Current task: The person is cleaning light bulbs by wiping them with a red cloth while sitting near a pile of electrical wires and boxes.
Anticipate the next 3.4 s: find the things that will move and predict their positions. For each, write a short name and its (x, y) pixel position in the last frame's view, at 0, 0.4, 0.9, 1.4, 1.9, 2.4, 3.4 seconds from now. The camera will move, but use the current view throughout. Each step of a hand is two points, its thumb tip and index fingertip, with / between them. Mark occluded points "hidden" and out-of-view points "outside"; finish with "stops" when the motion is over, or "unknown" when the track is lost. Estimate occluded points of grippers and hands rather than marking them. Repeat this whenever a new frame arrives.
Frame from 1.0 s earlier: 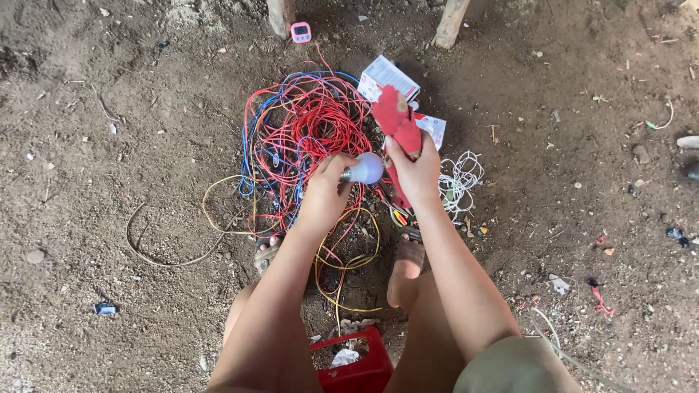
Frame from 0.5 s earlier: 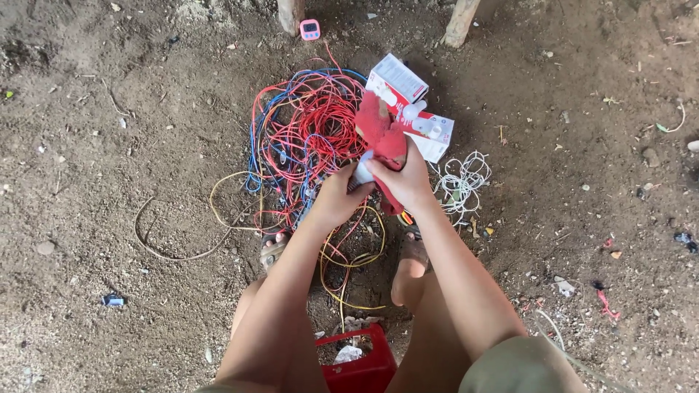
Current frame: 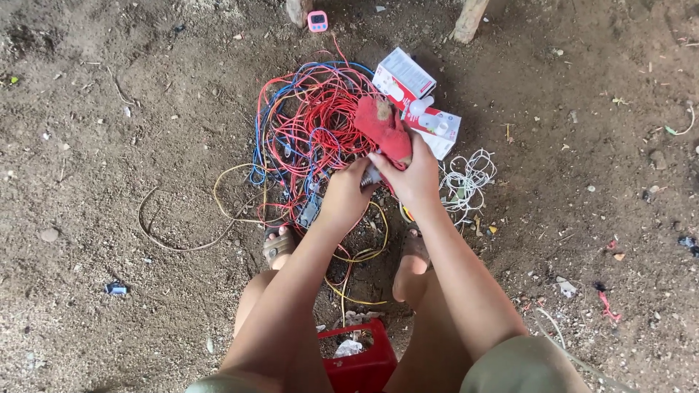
white LED light bulb: (374, 172) (380, 168) (374, 159) (362, 157) (376, 162) (329, 143) (349, 152)
red cloth: (384, 133) (416, 119) (395, 131) (383, 131) (398, 135) (391, 170) (341, 84)
left hand: (375, 184)/(372, 161) (362, 176)/(377, 155) (369, 177)/(371, 143) (359, 171)/(351, 128) (364, 174)/(360, 131) (329, 152)/(314, 137) (345, 157)/(336, 143)
right hand: (367, 154)/(399, 126) (397, 135)/(426, 122) (391, 134)/(405, 127) (372, 164)/(390, 125) (381, 142)/(394, 140) (376, 181)/(398, 171) (365, 158)/(361, 128)

